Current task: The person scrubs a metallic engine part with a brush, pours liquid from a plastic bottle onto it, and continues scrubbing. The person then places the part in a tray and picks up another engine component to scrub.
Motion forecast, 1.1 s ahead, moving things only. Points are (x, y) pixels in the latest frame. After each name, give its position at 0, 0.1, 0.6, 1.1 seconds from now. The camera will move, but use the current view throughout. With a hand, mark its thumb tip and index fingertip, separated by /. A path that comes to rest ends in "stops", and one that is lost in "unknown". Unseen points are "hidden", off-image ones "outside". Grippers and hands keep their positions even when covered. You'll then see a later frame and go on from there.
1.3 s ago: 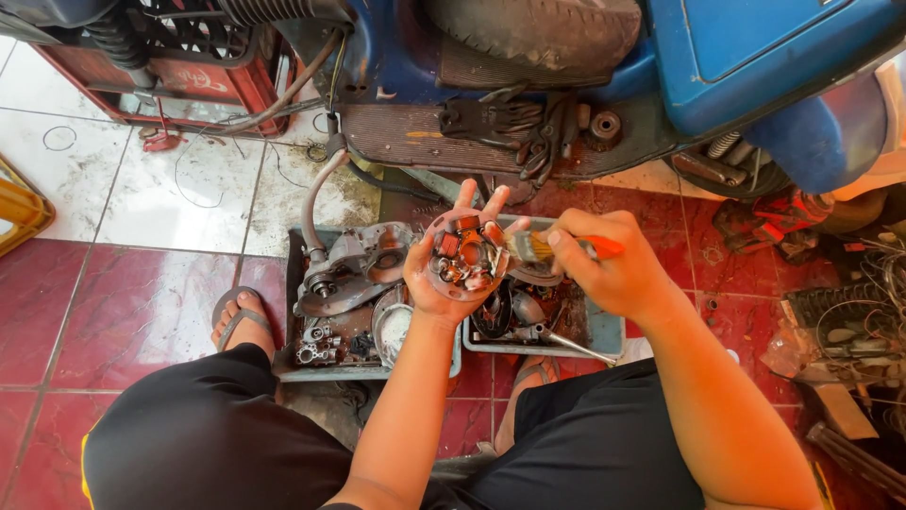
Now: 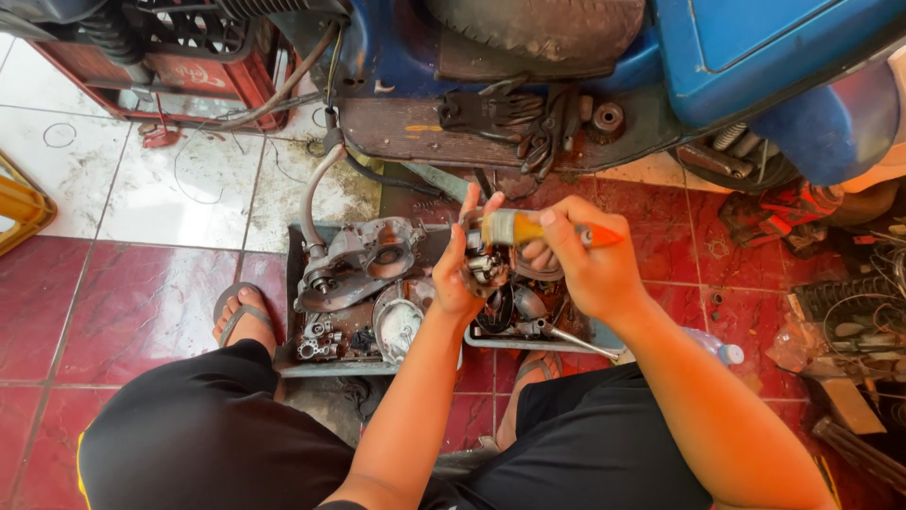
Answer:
orange-handled paintbrush: (538, 229) (536, 238) (535, 241) (527, 247)
left hand: (451, 227)/(470, 190) (446, 225)/(465, 188) (445, 225)/(458, 190) (439, 223)/(448, 193)
right hand: (543, 217)/(528, 236) (543, 215)/(530, 232) (540, 222)/(524, 238) (531, 236)/(522, 262)

